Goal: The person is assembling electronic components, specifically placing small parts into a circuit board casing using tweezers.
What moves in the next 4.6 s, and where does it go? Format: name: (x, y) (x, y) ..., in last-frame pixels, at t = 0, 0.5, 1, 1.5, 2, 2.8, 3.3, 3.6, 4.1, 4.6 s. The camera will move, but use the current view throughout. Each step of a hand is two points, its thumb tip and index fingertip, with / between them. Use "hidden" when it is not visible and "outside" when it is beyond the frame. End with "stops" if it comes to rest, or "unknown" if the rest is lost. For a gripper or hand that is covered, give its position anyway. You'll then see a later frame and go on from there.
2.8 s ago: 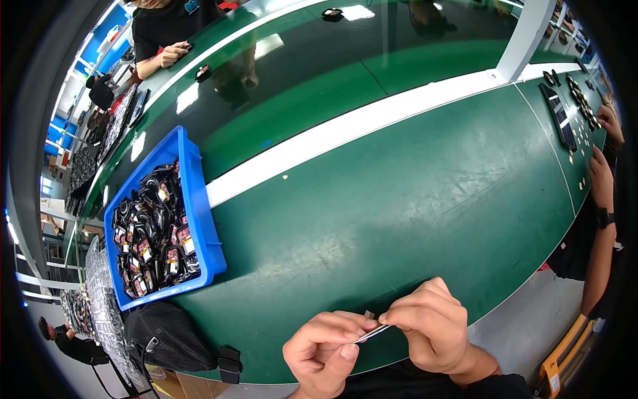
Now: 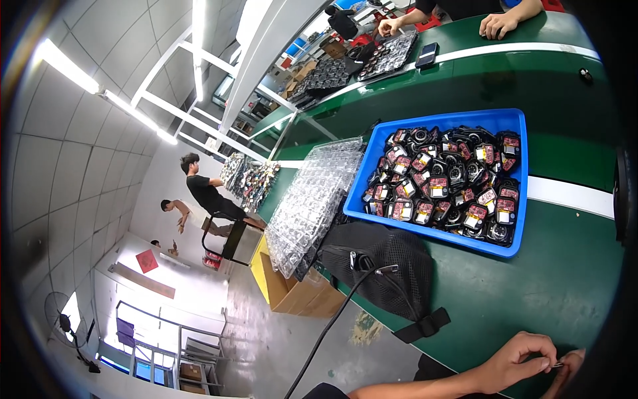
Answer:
metal tweezers: (556, 365) (558, 365) (560, 367) (563, 361) (569, 360) (548, 382) (546, 383) stops
left hand: (546, 361)/(545, 366) (547, 362)/(546, 364) (547, 367)/(551, 365) (525, 354)/(534, 344) (526, 357)/(531, 348) (545, 377)/(544, 373) (543, 382)/(543, 377) (541, 385)/(541, 379) stops

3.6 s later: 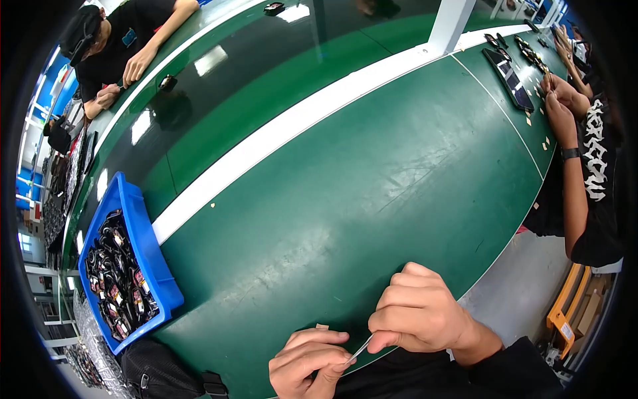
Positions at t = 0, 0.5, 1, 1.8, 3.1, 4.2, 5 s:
metal tweezers: (363, 347) (364, 348) (364, 351) (364, 354) (363, 358) (352, 347) (462, 193)
black casing with circuit board: hidden hidden hidden hidden (495, 158) (495, 158) (466, 185)
small tan sticker: (322, 326) (322, 328) (322, 326) (321, 327) (322, 327) (323, 331) (300, 342)
left hand: (353, 356)/(346, 352) (355, 360)/(347, 354) (354, 364)/(347, 357) (356, 369)/(352, 363) (352, 370)/(350, 369) (347, 355)/(336, 352) (305, 350)/(289, 358)
right hand: (361, 351)/(379, 328) (363, 352)/(381, 329) (363, 356)/(381, 332) (363, 360)/(380, 333) (361, 363)/(380, 337) (372, 287)/(394, 277) (455, 197)/(467, 181)

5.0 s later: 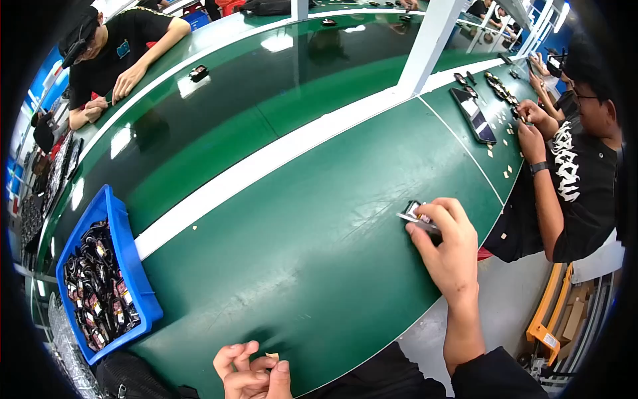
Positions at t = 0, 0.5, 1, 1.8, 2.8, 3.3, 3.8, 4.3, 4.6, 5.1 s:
metal tweezers: (417, 221) (349, 382) (287, 363) (284, 355) (286, 358) (285, 357) (286, 357) (290, 361) (294, 364) (298, 363)
black casing with circuit board: (420, 214) (300, 373) (258, 369) (264, 369) (260, 373) (262, 372) (264, 372) (239, 381) (154, 391) (112, 324)
small tan sticker: (272, 356) (279, 354) (285, 351) (285, 349) (285, 351) (285, 351) (286, 351) (263, 358) (172, 362) hidden
left hand: (277, 364)/(263, 370) (308, 393)/(276, 345) (258, 388)/(243, 347) (262, 390)/(242, 346) (258, 392)/(241, 347) (261, 391)/(243, 348) (264, 392)/(244, 349) outside/(222, 358) outside/(126, 363) (118, 326)/(102, 312)
right hand: (410, 226)/(421, 211) (307, 393)/(316, 361) (298, 385)/(306, 361) (297, 364)/(299, 349) (305, 358)/(304, 348) (303, 360)/(303, 347) (305, 360)/(305, 348) (306, 363)/(305, 354) (306, 364)/(307, 355) (306, 363)/(313, 355)

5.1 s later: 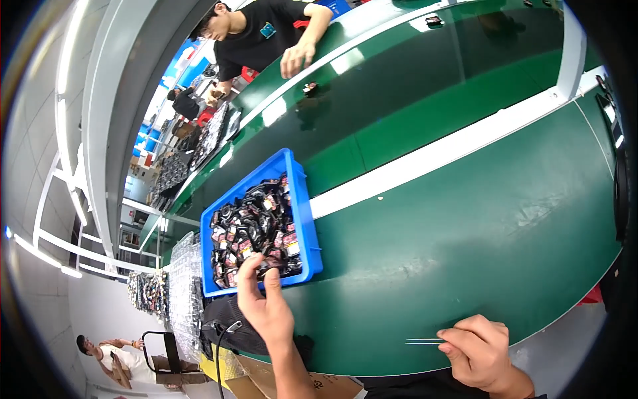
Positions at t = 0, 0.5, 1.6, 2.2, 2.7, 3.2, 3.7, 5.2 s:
metal tweezers: (429, 341) (433, 339) (431, 338) hidden hidden hidden hidden (410, 348)
black casing with circuit board: (263, 267) (254, 267) (257, 263) (280, 260) hidden hidden hidden (278, 255)
left hand: (270, 270)/(256, 256) (288, 266)/(275, 259) (299, 271)/(277, 262) (277, 278)/(256, 266) unknown
right hand: (435, 343)/(444, 337) (445, 339)/(446, 333) (443, 337)/(443, 331) (422, 354)/(427, 342) (421, 352)/(426, 343) (419, 354)/(425, 344) (420, 354)/(425, 343) (428, 353)/(430, 341)

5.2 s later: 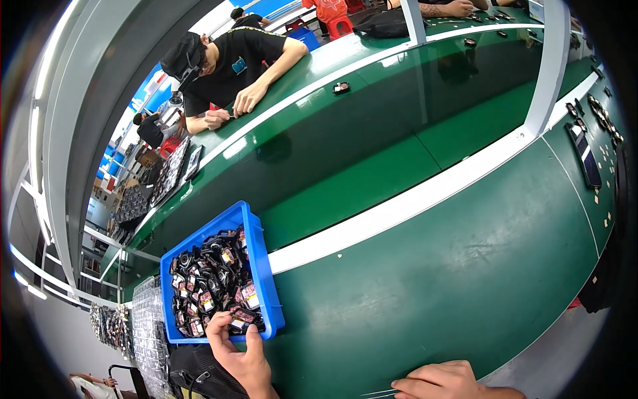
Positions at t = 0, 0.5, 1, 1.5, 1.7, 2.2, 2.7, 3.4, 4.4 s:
left hand: (253, 332)/(227, 318) (255, 331)/(222, 316) (253, 332)/(222, 315) (252, 330)/(223, 315) (244, 327)/(217, 315) (241, 321)/(216, 310) (246, 320)/(220, 307) (254, 323)/(234, 310) (253, 319)/(232, 303)
right hand: (400, 395)/(401, 385) (401, 394)/(403, 385) (402, 394)/(404, 384) (402, 394)/(404, 384) (395, 393)/(399, 384) (392, 396)/(397, 390) (571, 277)/(568, 275) (400, 373)/(401, 367) (557, 269)/(572, 256)

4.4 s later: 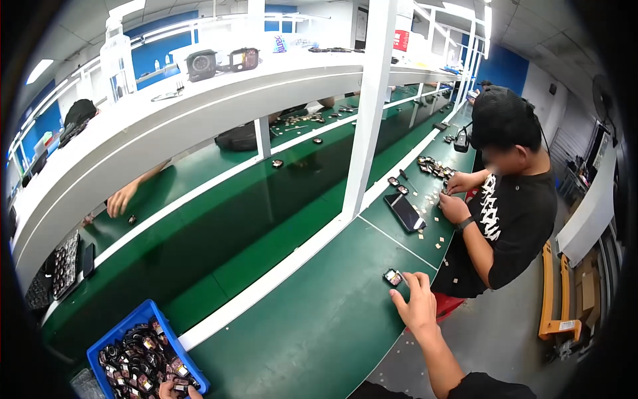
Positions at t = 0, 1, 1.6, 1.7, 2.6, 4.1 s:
metal tweezers: hidden (317, 389) (290, 386) stops
black casing with circuit board: (393, 277) (298, 398) (287, 397) (288, 397) (292, 396) (294, 394)
left hand: (188, 388)/(167, 378) (302, 398)/(283, 378) (291, 398)/(269, 383) (291, 398)/(268, 383) (295, 396)/(269, 382) (301, 393)/(272, 382)
right hand: (392, 293)/(402, 281) outside/(305, 375) (303, 386)/(296, 378) stops

